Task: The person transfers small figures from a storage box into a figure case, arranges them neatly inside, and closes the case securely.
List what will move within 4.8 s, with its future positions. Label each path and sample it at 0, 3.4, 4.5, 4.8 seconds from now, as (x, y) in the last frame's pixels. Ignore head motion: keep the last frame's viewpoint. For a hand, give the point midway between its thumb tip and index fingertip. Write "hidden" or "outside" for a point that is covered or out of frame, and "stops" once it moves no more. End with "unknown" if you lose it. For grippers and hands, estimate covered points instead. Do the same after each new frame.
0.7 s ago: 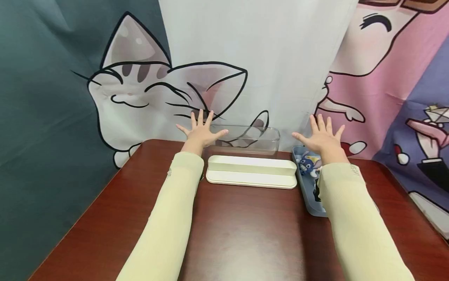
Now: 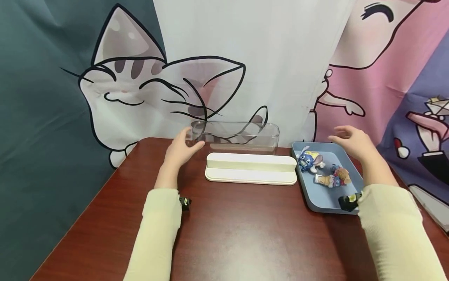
blue and pink ice cream figurine: (340, 173) hidden (321, 139) (308, 140)
left hand: (198, 133) (211, 168) stops

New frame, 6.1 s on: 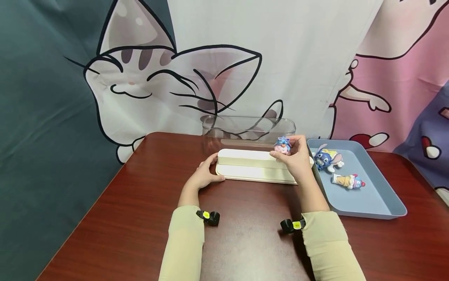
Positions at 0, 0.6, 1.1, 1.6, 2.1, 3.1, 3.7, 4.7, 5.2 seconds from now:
blue and pink ice cream figurine: (282, 147) (279, 146) (272, 148) (272, 151) (263, 150) (240, 154) (233, 158) (230, 162) (232, 162)
right hand: (280, 146) (277, 143) (272, 140) (268, 146) (261, 148) (239, 153) (232, 159) (231, 164) (234, 165)

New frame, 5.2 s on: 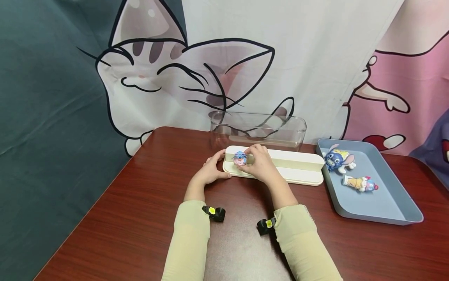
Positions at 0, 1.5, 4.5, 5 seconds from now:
right hand: (241, 162) (305, 134) (351, 159) (358, 149)

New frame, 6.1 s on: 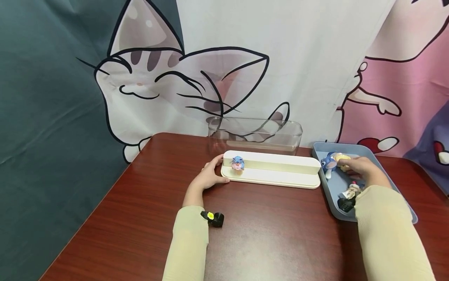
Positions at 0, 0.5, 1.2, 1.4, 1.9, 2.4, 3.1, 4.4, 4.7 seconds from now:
yellow dog figurine with chef hat: (342, 159) (353, 155) (359, 140) (355, 137) (339, 137) (322, 142) (303, 147) (267, 161) (264, 163)
right hand: (343, 164) (353, 157) (359, 140) (355, 138) (342, 138) (323, 144) (305, 150) (266, 160) (264, 161)

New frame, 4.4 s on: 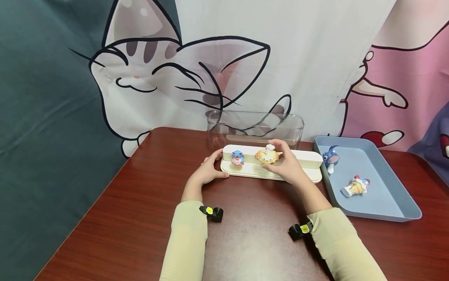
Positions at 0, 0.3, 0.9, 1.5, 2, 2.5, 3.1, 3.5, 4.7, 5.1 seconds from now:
yellow dog figurine with chef hat: (267, 156) (265, 158) (261, 160) (258, 161) stops
right hand: (267, 155) (264, 156) (261, 159) (258, 161) (256, 160) (257, 161) (258, 160) (258, 160) (337, 136) (338, 149)

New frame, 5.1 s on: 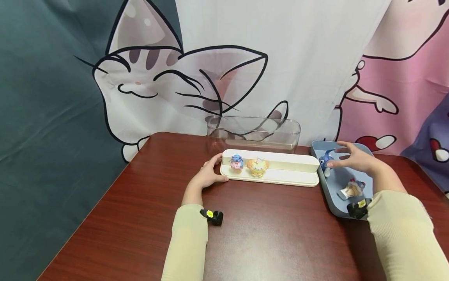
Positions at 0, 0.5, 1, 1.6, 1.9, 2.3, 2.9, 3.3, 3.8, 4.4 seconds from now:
blue Stitch figurine: (326, 162) (327, 161) (327, 161) (330, 151) (329, 149) (323, 148) (315, 150) (311, 152) (306, 149) (298, 153)
right hand: (333, 153) (329, 158) (330, 157) (335, 146) (333, 145) (328, 145) (315, 147) (311, 148) (305, 145) (300, 152)

